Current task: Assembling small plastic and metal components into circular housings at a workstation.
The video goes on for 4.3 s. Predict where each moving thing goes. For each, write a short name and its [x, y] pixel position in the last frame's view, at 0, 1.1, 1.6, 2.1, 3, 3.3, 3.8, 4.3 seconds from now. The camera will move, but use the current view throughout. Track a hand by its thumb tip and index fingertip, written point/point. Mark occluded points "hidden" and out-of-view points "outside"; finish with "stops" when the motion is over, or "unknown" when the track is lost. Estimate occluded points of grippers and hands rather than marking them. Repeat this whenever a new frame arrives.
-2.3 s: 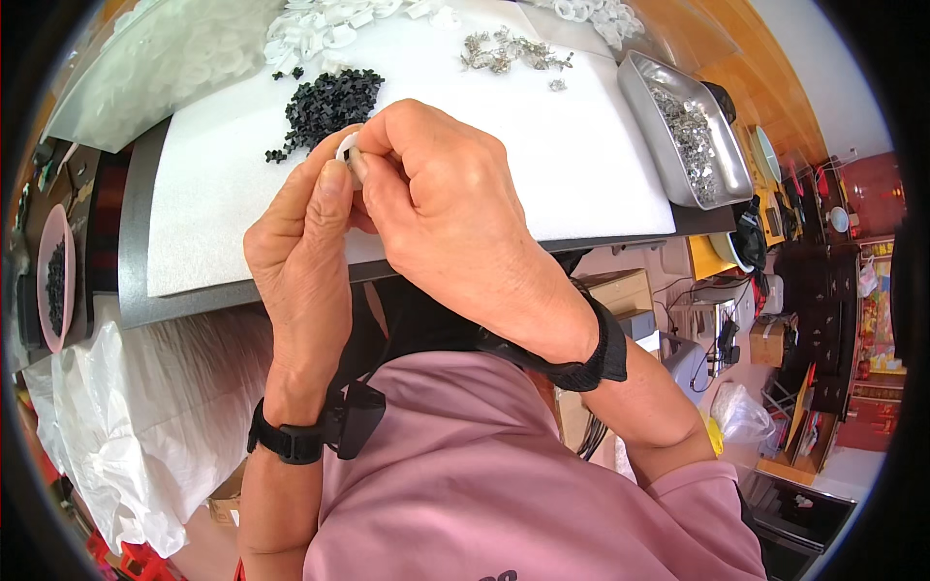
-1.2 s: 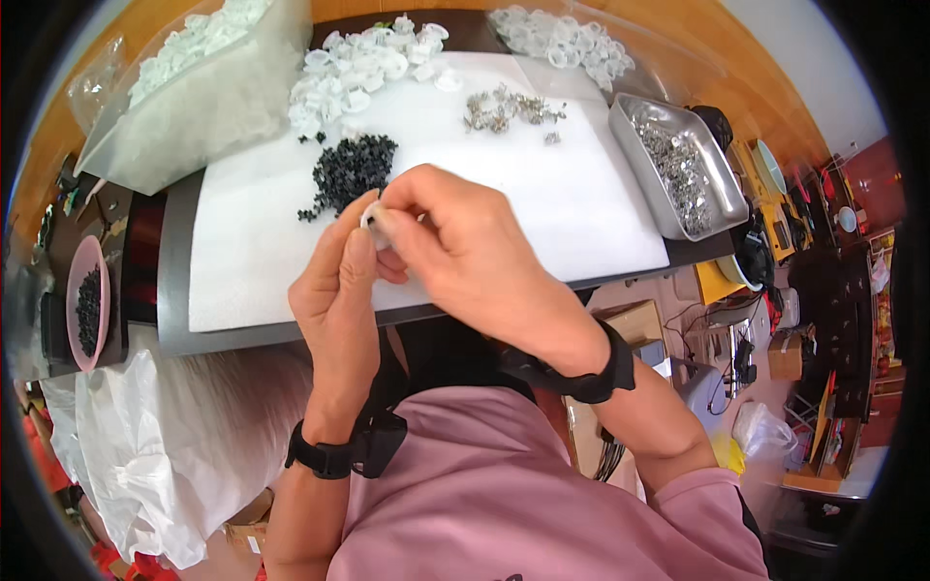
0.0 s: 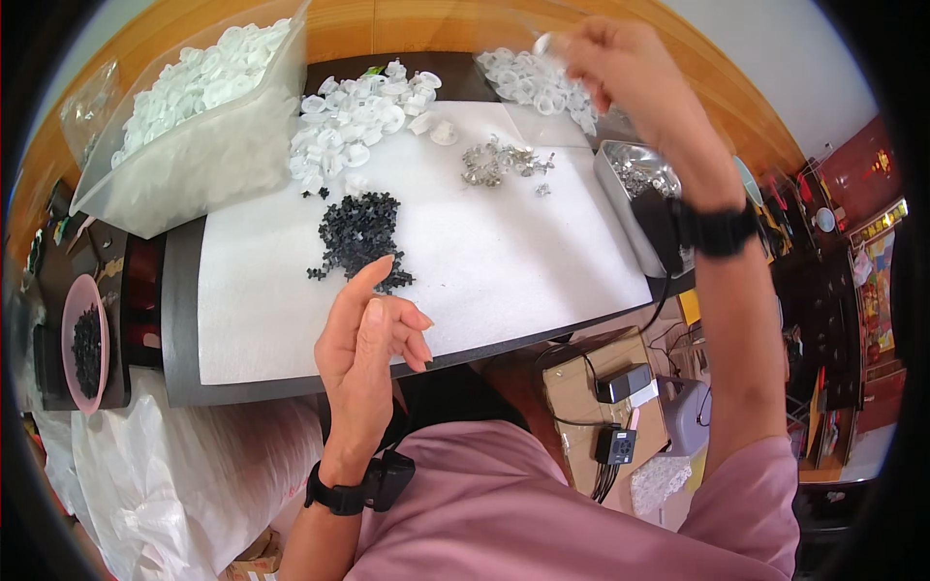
white round plastic housing: [443, 132] [405, 162] [385, 289] [403, 290] [409, 297] [394, 295] [400, 303] [400, 303]
left hand: [370, 301]/[384, 261] [382, 303]/[395, 269] [396, 295]/[388, 255] [386, 296]/[401, 269] [381, 298]/[398, 276] [373, 298]/[373, 281] [377, 306]/[383, 260] [379, 305]/[398, 284]
right hand: [552, 50]/[556, 66] [420, 158]/[428, 152] [397, 266]/[416, 278] [420, 277]/[441, 293] [419, 277]/[438, 298] [405, 297]/[427, 306] [439, 260]/[453, 267] [468, 168]/[471, 166]

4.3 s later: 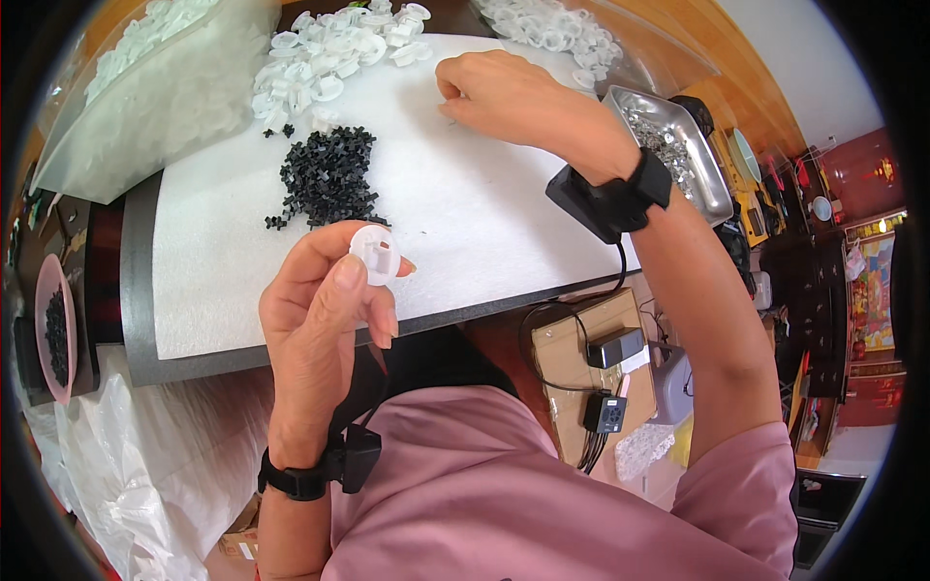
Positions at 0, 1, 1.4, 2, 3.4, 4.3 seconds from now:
small metal clip: hidden [400, 129] [403, 134] [366, 260] [358, 244] [360, 245]
left hand: [349, 256]/[375, 231] [339, 250]/[368, 226] [313, 237]/[363, 219] [314, 233]/[363, 219] [321, 230]/[358, 222] [321, 236]/[359, 224]
right hand: [464, 102]/[467, 100] [428, 129]/[420, 128] [433, 131]/[434, 129] [402, 246]/[409, 258] [412, 289]/[412, 269] [395, 257]/[392, 256]

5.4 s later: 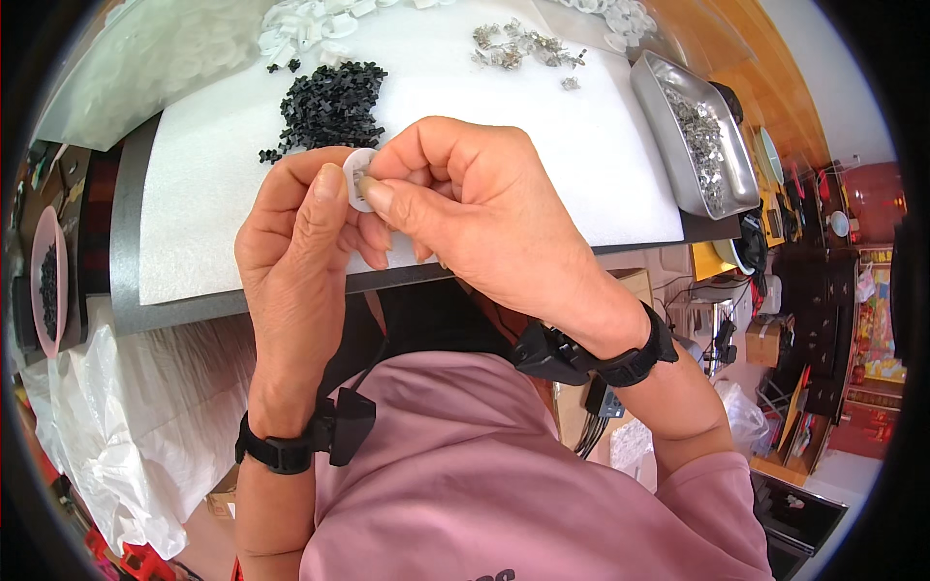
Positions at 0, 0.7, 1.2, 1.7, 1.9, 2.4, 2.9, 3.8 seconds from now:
white round plastic housing: [362, 179] [368, 181] [366, 181] [362, 179] [365, 183] [361, 179] [367, 188] [327, 193]
small metal clip: [360, 182] [362, 184] [364, 186] [364, 188] [364, 189] hidden hidden [327, 193]
right hand: [375, 192]/[378, 203] [377, 188]/[380, 200] [380, 189]/[378, 198] [370, 183]/[372, 193] [375, 190]/[377, 200] [372, 181]/[375, 194] [384, 192]/[385, 200] [436, 130]/[412, 126]

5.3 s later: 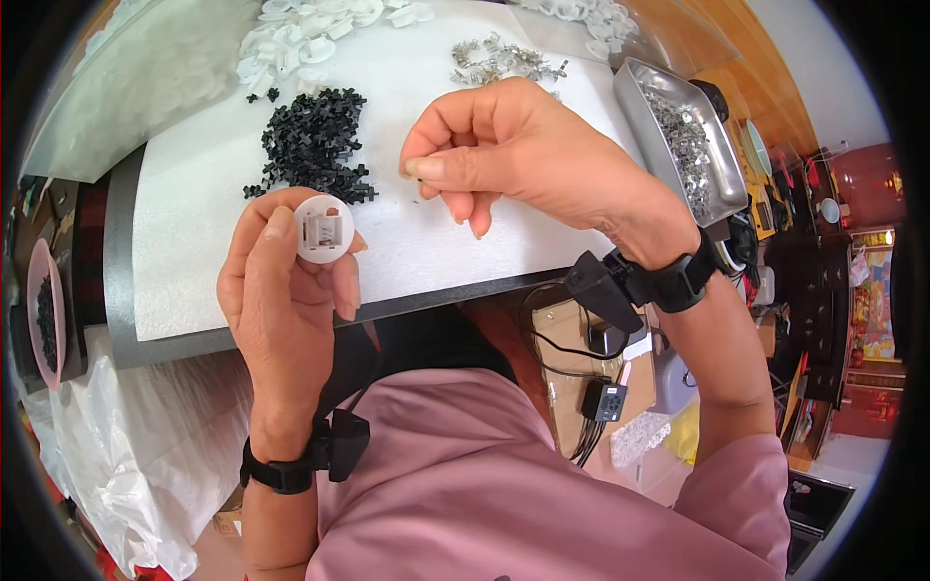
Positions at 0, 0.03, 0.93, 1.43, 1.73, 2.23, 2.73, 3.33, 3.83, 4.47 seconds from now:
white round plastic housing: [323, 228] [323, 228] [342, 225] [341, 230] [344, 227] [339, 233] [344, 228] stops
small metal clip: [323, 229] [323, 230] [340, 229] [338, 234] [344, 230] [335, 236] [342, 232] stops
small black cross-shaped plastic piece: [420, 179] [419, 179] [414, 194] [374, 209] [348, 202] [336, 211] hidden hidden hidden [341, 214]
left hand: [272, 212]/[322, 200] [273, 211]/[323, 200] [298, 198]/[360, 199] [288, 197]/[357, 199] [282, 199]/[354, 201] [272, 189]/[366, 224] [285, 182]/[355, 239] [301, 179]/[350, 244] [302, 179]/[357, 233] [302, 174]/[357, 237]
right hand: [425, 173]/[418, 180] [425, 172]/[417, 180] [430, 173]/[415, 186] [385, 197]/[386, 212] [365, 195]/[364, 199] [347, 203]/[344, 206] [360, 205]/[370, 195] [356, 208]/[365, 193] [345, 203]/[370, 210] [357, 201]/[376, 204]

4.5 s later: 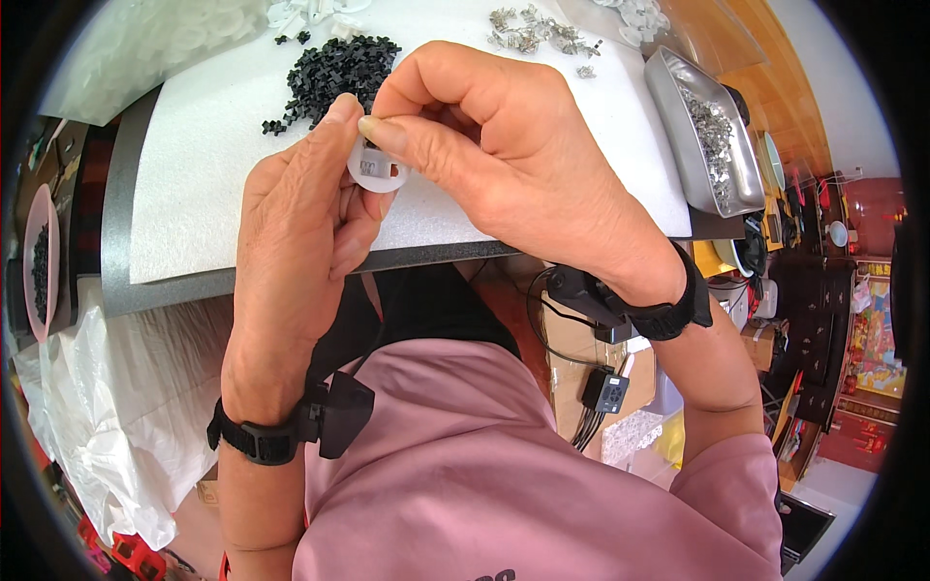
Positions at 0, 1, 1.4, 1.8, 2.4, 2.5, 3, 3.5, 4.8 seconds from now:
white round plastic housing: [378, 163] [383, 186] [390, 186] [387, 194] [389, 214] [385, 212] [398, 191] [393, 184] [374, 151]
small metal clip: [373, 166] [381, 189] [387, 191] [384, 203] [391, 197] [392, 196] [398, 191] hidden [373, 154]
small black cross-shaped plastic piece: [372, 145] hidden hidden [383, 186] [390, 196] [386, 193] hidden hidden hidden
left hand: [334, 102]/[385, 175] [355, 117]/[390, 192] [358, 117]/[387, 197] [354, 130]/[408, 187] [372, 138]/[421, 196] [371, 138]/[411, 199] [385, 121]/[408, 193] [376, 120]/[407, 186] [339, 102]/[377, 174]
right hand: [393, 133]/[410, 140] [382, 164]/[407, 163] [393, 167]/[408, 166] [420, 196]/[410, 165] [443, 209]/[438, 187] [435, 199]/[433, 179] [422, 176]/[436, 158] [425, 164]/[428, 150] [408, 154]/[439, 152]

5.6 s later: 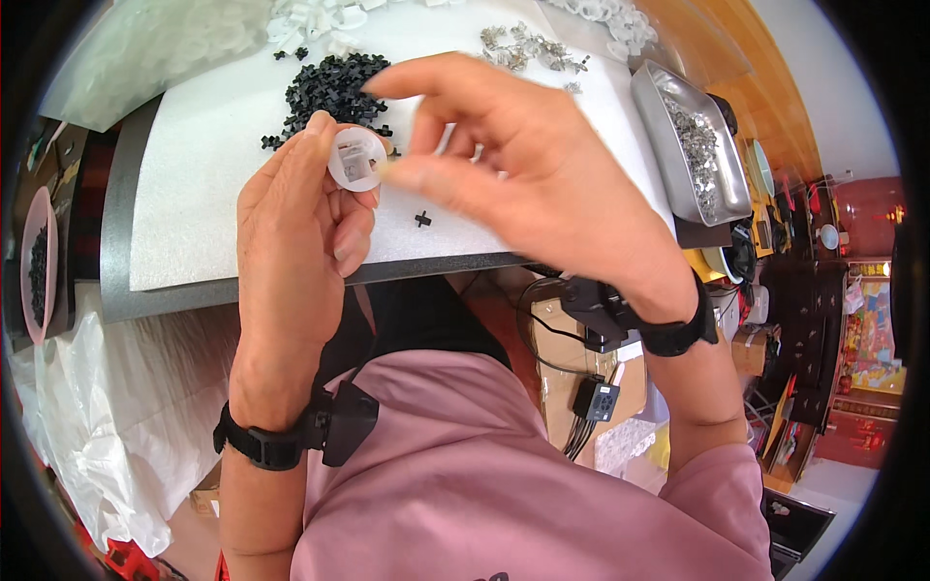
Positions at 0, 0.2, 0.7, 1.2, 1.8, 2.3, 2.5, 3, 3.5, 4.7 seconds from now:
white round plastic housing: [356, 158] [362, 153] [349, 146] [345, 150] [352, 160] [362, 166] [367, 168] [369, 166] [370, 165] [391, 202]
small black cross-shaped plastic piece: [423, 219] [423, 219] [423, 219] hidden hidden [438, 116] [431, 112] [409, 113] [364, 138] [386, 170]
left hand: [317, 120]/[378, 154] [317, 119]/[370, 156] [300, 129]/[377, 137] [295, 134]/[374, 139] [307, 143]/[380, 152] [319, 149]/[389, 154] [319, 149]/[391, 154] [320, 144]/[382, 176] [328, 127]/[367, 194] [357, 154]/[413, 167]
right hand: [421, 152]/[414, 127] [382, 176]/[382, 140] [458, 221]/[440, 206] [476, 225]/[460, 210] [465, 170]/[471, 176] [462, 111]/[443, 128] [460, 105]/[434, 123] [427, 105]/[417, 124] [398, 133]/[409, 143] [403, 184]/[430, 170]

